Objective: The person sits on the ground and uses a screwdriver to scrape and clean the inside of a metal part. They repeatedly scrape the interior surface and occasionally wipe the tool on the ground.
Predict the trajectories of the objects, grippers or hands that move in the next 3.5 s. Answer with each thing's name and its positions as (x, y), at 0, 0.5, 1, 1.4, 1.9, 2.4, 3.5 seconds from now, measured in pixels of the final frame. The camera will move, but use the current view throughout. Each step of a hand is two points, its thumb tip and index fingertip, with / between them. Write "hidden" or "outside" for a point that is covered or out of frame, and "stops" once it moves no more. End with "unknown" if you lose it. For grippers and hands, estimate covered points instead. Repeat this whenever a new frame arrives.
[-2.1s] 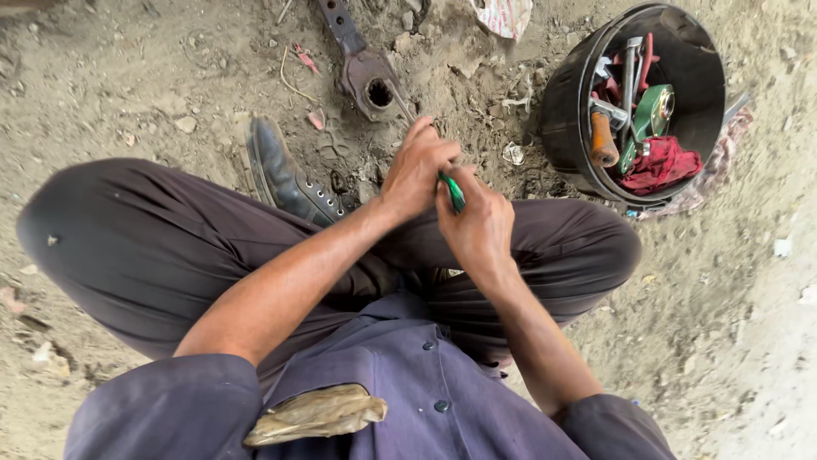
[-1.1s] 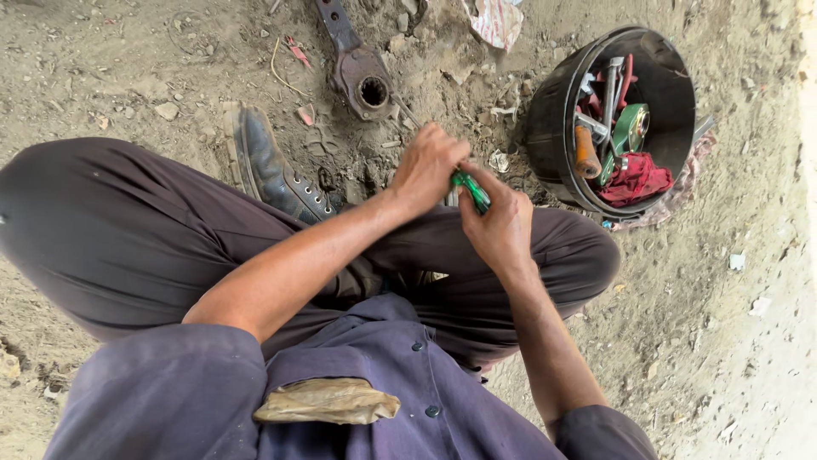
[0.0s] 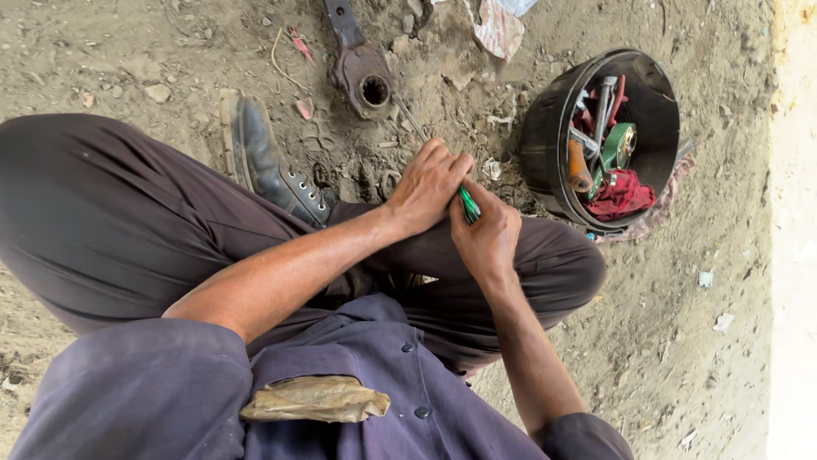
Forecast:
green-handled screwdriver: (440, 161) (444, 157) (433, 140) (425, 132) (429, 115) (434, 134) (425, 129)
left hand: (451, 178)/(461, 168) (447, 165)/(461, 157) (442, 152)/(451, 143) (435, 144)/(443, 129) (452, 120)/(452, 107) (454, 148)/(463, 136) (445, 136)/(459, 126)
right hand: (457, 197)/(464, 174) (459, 185)/(467, 162) (446, 170)/(451, 143) (439, 158)/(444, 129) (440, 132)/(445, 114) (464, 144)/(459, 135) (446, 139)/(450, 133)

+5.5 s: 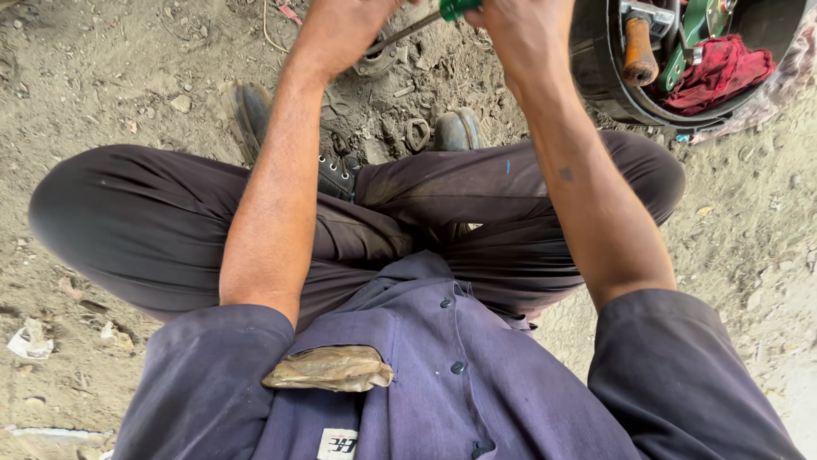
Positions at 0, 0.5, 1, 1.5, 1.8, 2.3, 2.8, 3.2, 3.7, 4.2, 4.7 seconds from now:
green-handled screwdriver: hidden (440, 82) (445, 83) (451, 68) (447, 69) (450, 75) (437, 60) (443, 52) (444, 57) (425, 91) (413, 99)
left hand: outside (424, 101)/(414, 58) (418, 100)/(422, 79) (422, 86)/(429, 64) (421, 84)/(427, 65) (427, 92)/(430, 71) (417, 80)/(419, 60) (426, 69)/(426, 49) (429, 73)/(429, 54) (414, 104)/(415, 79) (397, 98)/(402, 76)

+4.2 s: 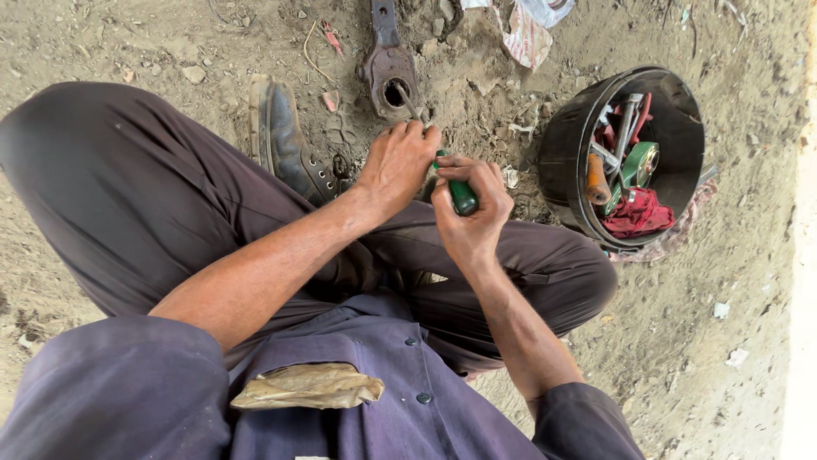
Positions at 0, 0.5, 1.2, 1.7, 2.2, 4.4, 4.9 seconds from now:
left hand: (416, 158)/(425, 138) (402, 147)/(414, 131) (425, 145)/(435, 133) (430, 140)/(441, 126) (427, 144)/(427, 128) (422, 34)/(437, 29) (381, 19)/(397, 20)
right hand: (444, 183)/(443, 177) (424, 182)/(428, 173) (472, 170)/(470, 144) (460, 174)/(456, 163) (433, 199)/(428, 197) unknown

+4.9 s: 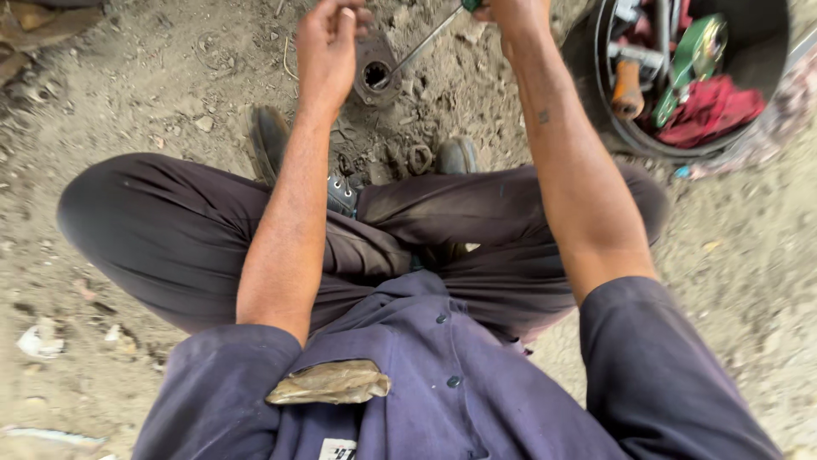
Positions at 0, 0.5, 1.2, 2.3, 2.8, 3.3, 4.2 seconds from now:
green-handled screwdriver: hidden (465, 31) (454, 34) (460, 30) (437, 24) (443, 20) (433, 31)
left hand: (348, 13)/(364, 7) (329, 12)/(343, 7) (337, 17)/(349, 9) (353, 17)/(360, 10) stops

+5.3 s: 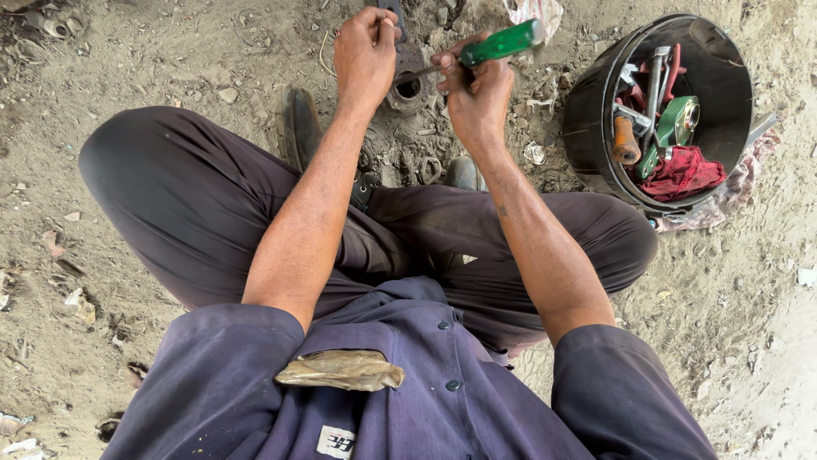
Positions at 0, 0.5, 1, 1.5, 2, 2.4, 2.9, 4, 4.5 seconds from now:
green-handled screwdriver: (465, 57) (484, 47) (471, 49) (489, 40) (507, 41) (503, 38) (477, 36) (501, 47) (506, 48)
left hand: (388, 17)/(394, 15) (389, 18)/(395, 15) (388, 20)/(395, 18) (387, 23)/(394, 20) (387, 25)/(392, 20) (382, 25)/(389, 19) (381, 25)/(390, 23) stops
right hand: (452, 56)/(452, 52) (471, 41)/(473, 39) (461, 44)/(464, 42) (478, 31)/(478, 36) (497, 29)/(496, 35) (498, 29)/(499, 29) (470, 27)/(466, 25) (498, 35)/(496, 38) (502, 38)/(506, 40)

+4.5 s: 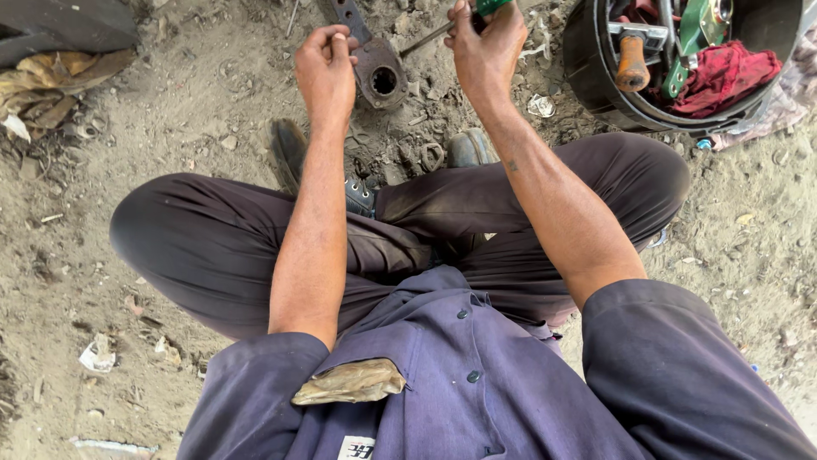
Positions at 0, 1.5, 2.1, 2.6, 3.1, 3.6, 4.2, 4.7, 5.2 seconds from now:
green-handled screwdriver: (472, 13) (437, 26) (433, 33) (441, 33) (452, 28) (447, 19) (421, 39) (428, 27) (426, 31)
left hand: (338, 38)/(346, 31) (317, 24)/(322, 15) (318, 22)/(324, 13) (317, 22)/(322, 14) (321, 23)/(327, 17) (322, 24)/(327, 16) (323, 22)/(328, 14) (317, 20)/(319, 10) (300, 21)/(305, 14)
right hand: (465, 4)/(470, 4) (433, 11)/(439, 23) (430, 34)/(435, 24) (438, 28)/(447, 29) (449, 23)/(472, 19) (439, 7)/(444, 12) (410, 33)/(410, 33) (421, 19)/(418, 18) (417, 21)/(417, 22)

